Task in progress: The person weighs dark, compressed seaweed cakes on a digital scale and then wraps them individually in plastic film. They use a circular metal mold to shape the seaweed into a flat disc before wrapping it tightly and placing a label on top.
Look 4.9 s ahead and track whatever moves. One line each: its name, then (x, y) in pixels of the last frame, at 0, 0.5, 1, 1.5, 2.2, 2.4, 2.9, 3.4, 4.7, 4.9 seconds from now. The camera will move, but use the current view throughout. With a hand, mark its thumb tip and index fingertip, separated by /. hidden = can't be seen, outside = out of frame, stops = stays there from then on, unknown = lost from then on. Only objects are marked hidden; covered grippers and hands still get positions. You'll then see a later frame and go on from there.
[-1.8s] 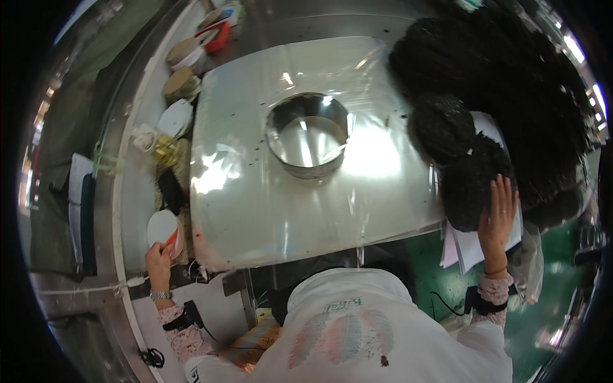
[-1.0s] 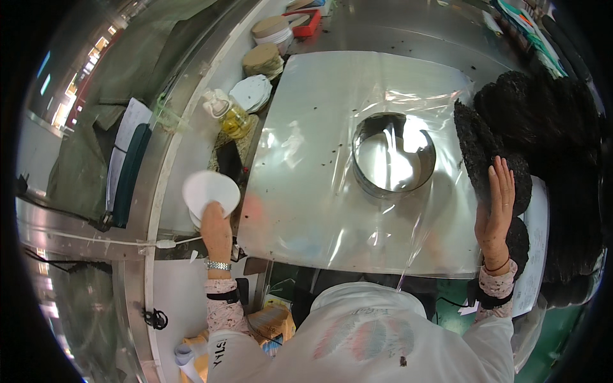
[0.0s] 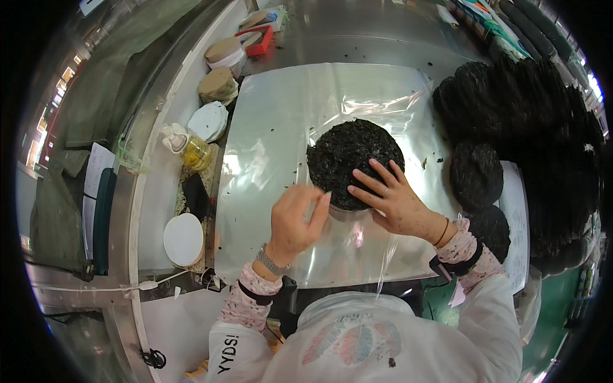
round metal ring mold: (352, 180) (352, 180) (358, 182) (368, 218) (367, 221) stops
dark round seaweed cake: (355, 164) (349, 166) (356, 184) (361, 217) (363, 223) (367, 222) (363, 227) (369, 221) hidden hidden
dark round seaweed cake: (485, 236) (485, 236) (485, 236) (485, 236) (485, 236) (485, 236) (485, 236) (485, 236) (368, 218) (371, 218)
clear plastic film sheet: (340, 177) (344, 179) (348, 185) (353, 212) (352, 215) (364, 211) (364, 209) (359, 214) stops
left hand: (336, 210)/(325, 182) (344, 203)/(329, 156) (346, 219)/(336, 175) (387, 304)/(405, 292) (259, 188)/(255, 173) (338, 155)/(337, 117) (352, 90)/(348, 88) (349, 182)/(341, 164) (368, 259)/(359, 197) (355, 249)/(345, 187)
right hand: (375, 210)/(354, 184) (363, 194)/(354, 139) (361, 214)/(361, 175) (370, 244)/(368, 194) (349, 250)/(343, 206) (352, 247)/(346, 203) (349, 250)/(343, 205) (393, 169)/(385, 170) (386, 248)/(386, 192) (385, 251)/(383, 190)

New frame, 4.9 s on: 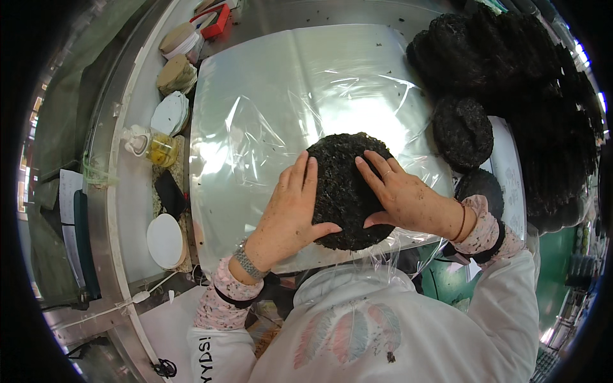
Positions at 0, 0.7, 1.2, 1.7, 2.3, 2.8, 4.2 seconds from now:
dark round seaweed cake: (479, 197) (479, 197) (479, 197) (482, 205) (375, 191) (354, 195) (353, 178)
left hand: (336, 226)/(316, 158) (336, 223)/(332, 182) (353, 221)/(339, 175) (353, 227)/(355, 212) (331, 190)/(307, 159) (361, 211)/(355, 200) (334, 231)/(336, 208)
right hand: (371, 224)/(361, 157) (366, 223)/(358, 179) (457, 226)/(473, 183) (476, 233)/(488, 213) (420, 168)/(415, 148) (382, 178)/(395, 150) (346, 199)/(323, 167)

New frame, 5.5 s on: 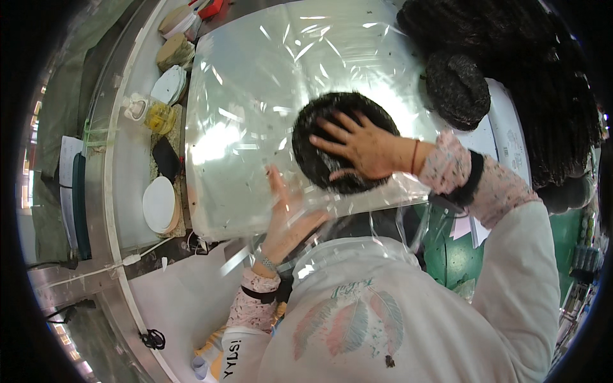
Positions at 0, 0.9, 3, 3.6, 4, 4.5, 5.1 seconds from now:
clear plastic film sheet: (330, 148) (367, 139) (342, 147) (346, 148) stops
round printed sticker label: hidden hidden hidden hidden (518, 160) (512, 157) (550, 131)
left hand: (325, 213)/(296, 172) (352, 172)/(335, 164) (345, 146)/(353, 124) (367, 176)/(368, 132) (359, 178)/(360, 133) (357, 177)/(356, 131) (364, 178)/(362, 132)
right hand: (334, 173)/(314, 135) (385, 241)/(408, 188) (363, 161)/(367, 144) (377, 159)/(386, 114) (500, 182)/(510, 170) (495, 157)/(500, 148) (539, 178)/(540, 162)

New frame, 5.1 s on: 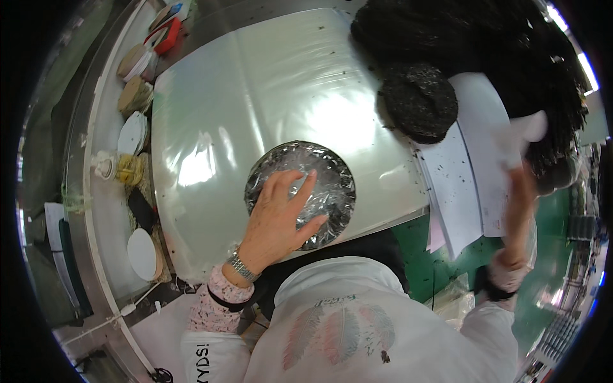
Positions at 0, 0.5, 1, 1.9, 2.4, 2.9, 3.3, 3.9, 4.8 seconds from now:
round metal ring mold: (301, 196) (301, 196) (301, 196) (314, 199) (322, 203) (348, 230) (238, 243) (238, 238) (316, 175)
dark round seaweed cake: (301, 194) (301, 194) (301, 194) (301, 194) (317, 201) (316, 190) (320, 195) (355, 208) hidden
clear plastic film sheet: (301, 194) (301, 194) (301, 194) (301, 194) (317, 201) (316, 190) (320, 195) (355, 208) hidden
round printed sticker label: (525, 131) (304, 200) (294, 195) (298, 196) (314, 203) (313, 192) (317, 195) (352, 249) hidden
left hand: (321, 219)/(314, 174) (321, 224)/(309, 180) (307, 232)/(306, 188) (253, 156)/(265, 149) (282, 171)/(282, 160) (354, 255)/(366, 231) (185, 235)/(181, 227) (193, 227)/(191, 220) (280, 241)/(274, 234)
right hand: (515, 183)/(516, 166) (341, 236)/(323, 206) (290, 216)/(290, 159) (286, 283)/(270, 220) (297, 242)/(285, 190) (306, 224)/(289, 184) (347, 161)/(340, 152) (382, 239)/(359, 196) (349, 221)/(353, 214)

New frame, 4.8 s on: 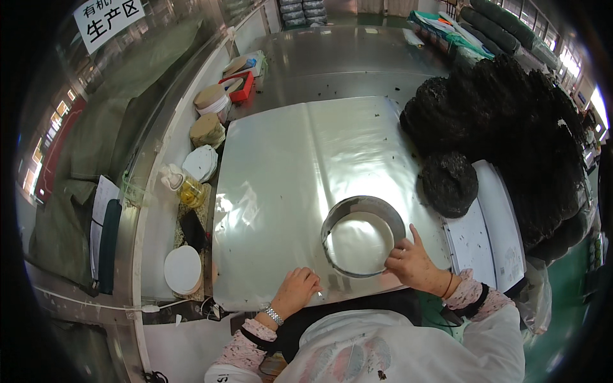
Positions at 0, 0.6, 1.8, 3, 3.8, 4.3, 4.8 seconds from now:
round metal ring mold: (363, 237) (332, 178) (332, 178) (332, 178) (353, 238) stops
clear plastic film sheet: (321, 203) (329, 207) (330, 204) (328, 199) (346, 238) (345, 238) (345, 232)
dark round seaweed cake: (449, 184) (449, 184) (448, 180) (334, 181) (351, 241) stops
left hand: (320, 289)/(317, 282) (320, 260)/(316, 243) (182, 273)/(180, 276) (333, 212)/(315, 169) (386, 308)/(393, 300) (374, 316)/(383, 309) (297, 207)/(291, 205)
right hand: (386, 274)/(390, 268) (354, 282)/(349, 268) (460, 200)/(457, 175) (351, 200)/(341, 166) (363, 266)/(361, 228) (364, 261)/(360, 233) (342, 265)/(329, 228)

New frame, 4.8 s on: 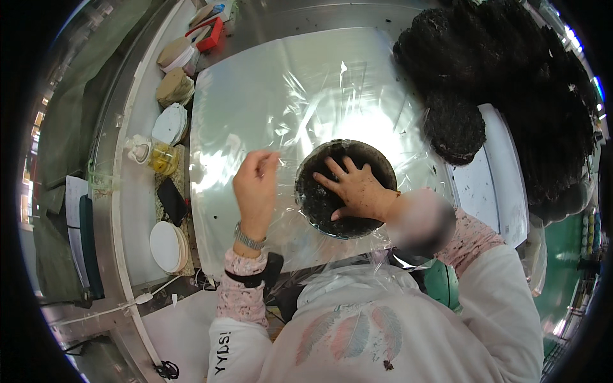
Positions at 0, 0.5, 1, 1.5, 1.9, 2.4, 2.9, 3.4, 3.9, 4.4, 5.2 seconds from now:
dark round seaweed cake: (455, 127) (455, 127) (455, 127) (455, 127) (452, 124) (362, 177) (345, 188) (344, 190) hidden hidden hidden
dark round seaweed cake: hidden hidden hidden hidden hidden (454, 132) (454, 132) (451, 129) (405, 135) (349, 186) (343, 189)
left hand: (275, 157)/(269, 155) (255, 185)/(245, 183) (325, 118)/(314, 118) (322, 143)/(324, 141) (318, 139)/(319, 142) (316, 207)/(285, 158) (337, 210)/(326, 166) (350, 198)/(351, 180) (336, 154)/(312, 125) (325, 173)/(285, 139) (345, 204)/(346, 196)
right hand: (335, 218)/(316, 177) (335, 220)/(315, 177) (332, 221)/(313, 178) (361, 125)/(351, 122) (443, 156)/(454, 117) (405, 202)/(385, 183) (354, 211)/(341, 177) (450, 162)/(454, 131) (459, 141)/(450, 129) (369, 172)/(377, 147) (339, 196)/(334, 148)

